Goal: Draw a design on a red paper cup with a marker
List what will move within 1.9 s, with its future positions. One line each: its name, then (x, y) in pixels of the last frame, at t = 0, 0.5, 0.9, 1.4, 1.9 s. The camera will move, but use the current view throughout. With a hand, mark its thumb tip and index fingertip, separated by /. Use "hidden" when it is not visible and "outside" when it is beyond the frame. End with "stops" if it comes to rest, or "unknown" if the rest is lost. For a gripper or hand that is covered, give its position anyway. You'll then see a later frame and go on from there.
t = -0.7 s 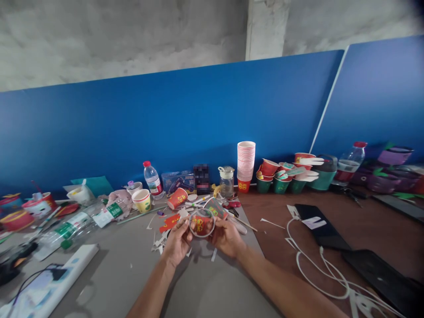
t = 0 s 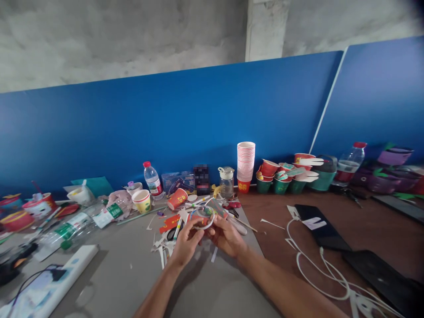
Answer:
white tape ring: (204, 218) (199, 226) (197, 226) (193, 233) (208, 208)
left hand: (204, 229)/(203, 219) (205, 232)/(203, 235) (199, 229)/(197, 223) (185, 221)/(185, 213) (192, 224)/(189, 210)
right hand: (213, 217)/(213, 222) (207, 234)/(202, 227) (207, 232)/(198, 233) (199, 248)/(191, 241) (213, 225)/(206, 213)

